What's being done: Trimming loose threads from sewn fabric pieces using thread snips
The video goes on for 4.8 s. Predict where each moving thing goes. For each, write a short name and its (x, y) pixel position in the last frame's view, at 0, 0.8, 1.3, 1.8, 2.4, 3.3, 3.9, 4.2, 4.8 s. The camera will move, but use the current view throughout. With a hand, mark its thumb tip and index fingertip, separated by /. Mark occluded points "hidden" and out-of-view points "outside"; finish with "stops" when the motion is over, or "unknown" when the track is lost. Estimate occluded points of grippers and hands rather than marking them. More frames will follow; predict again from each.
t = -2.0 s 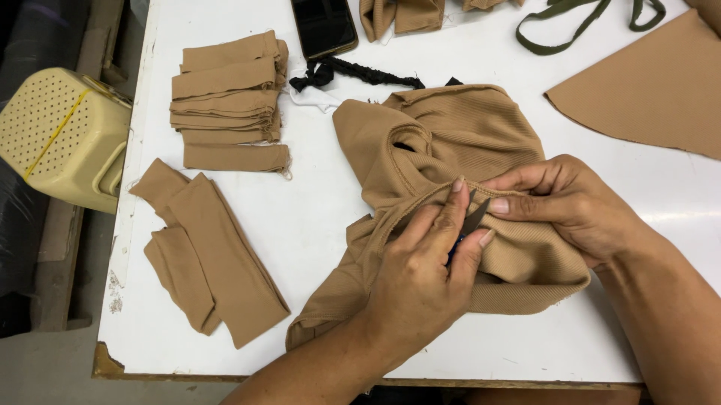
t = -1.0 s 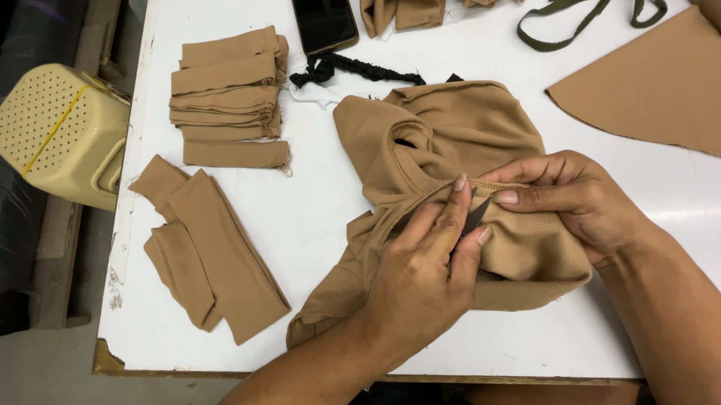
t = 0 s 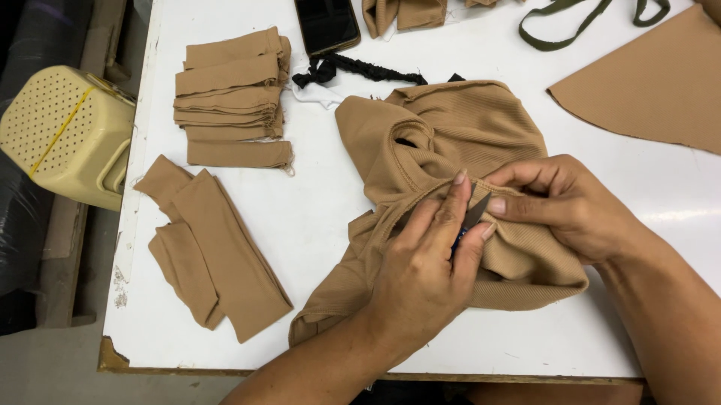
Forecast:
tan sewn garment: (454, 164) (465, 172) (463, 182) (459, 205) (462, 231) (483, 293) (489, 317) (499, 324) (499, 349)
blue-handled thread snips: (466, 223) (439, 225) (426, 213) (404, 181) (423, 221) outside (470, 377) (466, 362) outside
left hand: (485, 227)/(462, 174) (471, 226)/(449, 170) (449, 213)/(439, 164) (421, 183)/(417, 152) (441, 210)/(451, 195) outside (444, 374)/(467, 354) (428, 330)/(437, 341) outside
right hand: (494, 208)/(470, 198) (477, 208)/(465, 202) (483, 200)/(489, 190) (513, 172)/(511, 170) (480, 209)/(478, 205) (540, 359)/(517, 286) (588, 315)/(592, 308) (570, 344)/(575, 334) (519, 343)/(481, 293)

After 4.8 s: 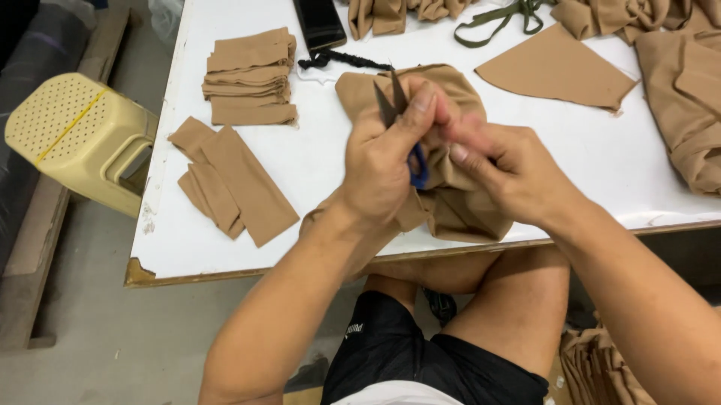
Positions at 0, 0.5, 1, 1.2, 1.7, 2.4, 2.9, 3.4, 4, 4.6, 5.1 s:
tan sewn garment: (445, 169) (443, 166) (435, 170) (416, 169) (443, 129) (450, 160) (449, 176) (435, 171) (435, 173) (416, 179) (394, 162)
blue-handled thread snips: (403, 129) (393, 117) (382, 106) (314, 86) (442, 171) (411, 171) (423, 170) (393, 171) (401, 169) (363, 179) (337, 157)
left hand: (427, 95)/(443, 121) (423, 84)/(440, 102) (418, 73)/(434, 97) (345, 63)/(363, 75) (488, 183)/(450, 155) (444, 177)/(442, 149) (428, 165)/(438, 150) (424, 166)/(418, 136) (407, 153)/(405, 152) (394, 173)/(399, 183) (366, 144)/(370, 155)
right hand: (453, 152)/(433, 140) (479, 156)/(478, 167) (470, 156)/(473, 167) (504, 147)/(528, 172) (515, 140)/(514, 156) (485, 157)/(471, 159) (461, 160)/(442, 164) (448, 149)/(456, 179) (436, 144)/(420, 164) (416, 196)/(406, 194) (426, 146)/(451, 95)

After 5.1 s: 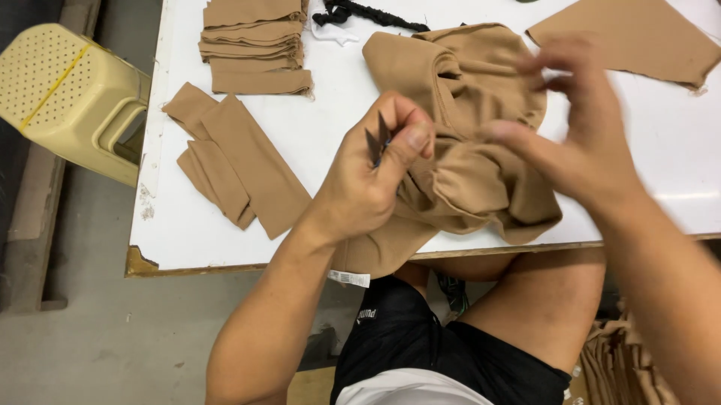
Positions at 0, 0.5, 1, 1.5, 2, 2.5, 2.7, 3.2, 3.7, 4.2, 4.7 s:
tan sewn garment: (456, 158) (458, 165) (478, 151) (501, 139) (488, 155) (511, 138) (502, 158) (492, 160) (509, 167) (509, 149) (478, 146)
blue-handled thread snips: (381, 149) (391, 146) (358, 41) (464, 167) (414, 188) (463, 152) (460, 124) (361, 207) (448, 204) (412, 102) (396, 99)
left hand: (423, 133)/(422, 146) (425, 107)/(424, 124) outside/(406, 30) (470, 185)/(472, 159) (422, 195)/(470, 143) (494, 112)/(505, 129) (514, 94)/(520, 119) (416, 215)/(412, 221) (495, 199)/(463, 200) (438, 97)/(445, 82) (425, 72)/(434, 82)
right hand: (485, 131)/(527, 65) (481, 170)/(472, 165) (572, 121)/(565, 107) (512, 186)/(522, 176) (560, 160)/(560, 162) (523, 186)/(525, 186) (530, 194)/(531, 195) (537, 231)/(537, 221) (626, 212)/(628, 197) (693, 108)/(707, 98) (517, 131)/(517, 112)

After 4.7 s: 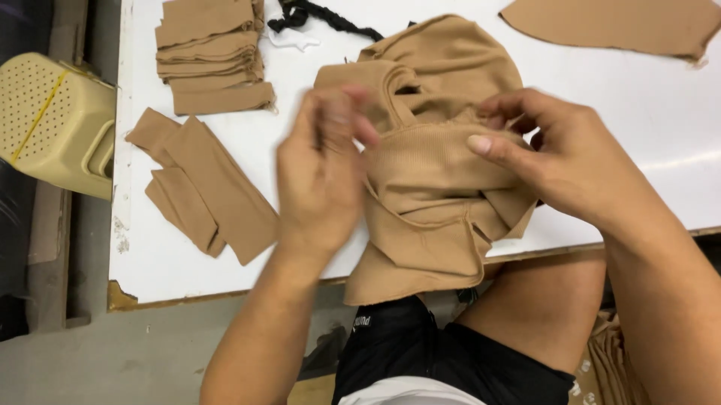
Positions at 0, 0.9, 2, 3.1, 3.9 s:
tan sewn garment: (439, 158) (438, 113) (432, 112) stops
blue-handled thread snips: (321, 129) (446, 138) (446, 140) (447, 148) (446, 155)
left hand: (341, 102)/(369, 103) (457, 147)/(437, 105) (460, 149)/(435, 108) (461, 150)/(440, 109) (458, 155)/(446, 105)
right hand: (476, 141)/(480, 116) (473, 126)/(455, 115) (474, 133)/(457, 120) (460, 132)/(448, 116) (463, 150)/(444, 115)

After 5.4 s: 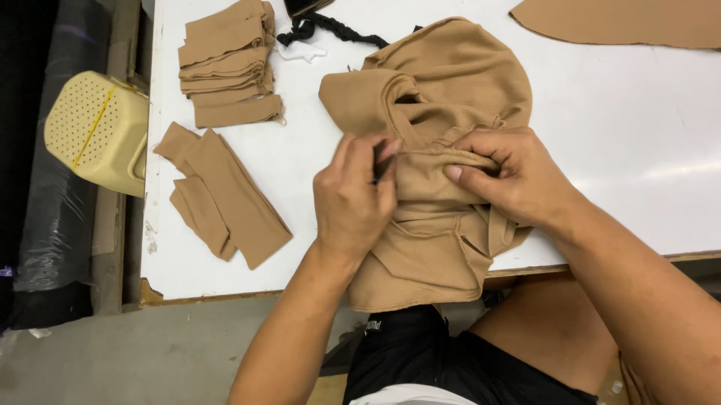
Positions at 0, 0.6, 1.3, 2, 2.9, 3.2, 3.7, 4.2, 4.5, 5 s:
tan sewn garment: (434, 158) (448, 156) (434, 165) (440, 167) (440, 159) (429, 139) stops
blue-handled thread snips: (380, 166) (437, 182) (382, 166) (433, 176) (381, 139) (446, 163) (445, 165) (442, 164) (443, 164) (446, 173)
left hand: (391, 153)/(387, 143) (419, 162)/(435, 155) (414, 147)/(415, 129) (429, 150)/(418, 157) (392, 152)/(387, 107) (452, 173)/(436, 133) (457, 174)/(433, 135) (454, 172)/(429, 134) (454, 173)/(429, 134) (461, 176)/(434, 138)
right hand: (450, 176)/(443, 170) (449, 182)/(439, 176) (448, 182)/(445, 181) (448, 182)/(448, 181) (470, 148)/(465, 138) (481, 148)/(465, 131) (488, 154)/(467, 135) (481, 159)/(464, 139) (480, 156)/(464, 136) (451, 170)/(444, 172)

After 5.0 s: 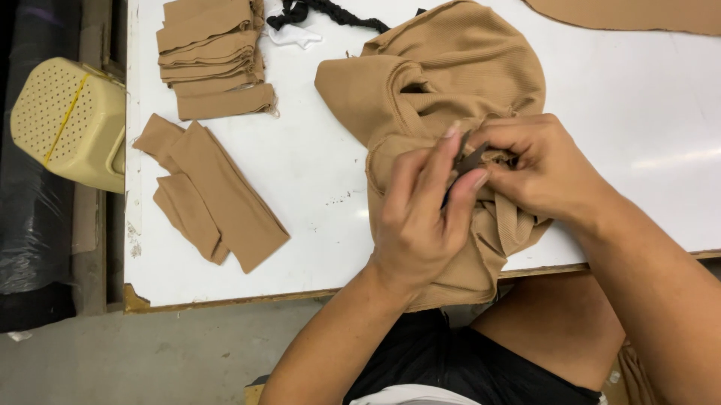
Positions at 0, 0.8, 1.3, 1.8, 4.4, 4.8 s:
tan sewn garment: (434, 133) (448, 125) (460, 151) (451, 133) (421, 202) (421, 202)
blue-handled thread snips: (462, 169) (461, 183) (426, 184) (463, 189) (530, 264) outside
left hand: (477, 171)/(450, 130) (472, 162)/(478, 126) (437, 155)/(435, 151) (455, 155)/(473, 145) (591, 270)/(596, 170) outside
right hand: (461, 164)/(453, 166) (474, 162)/(450, 144) (459, 169)/(447, 145) (472, 156)/(458, 154) unknown

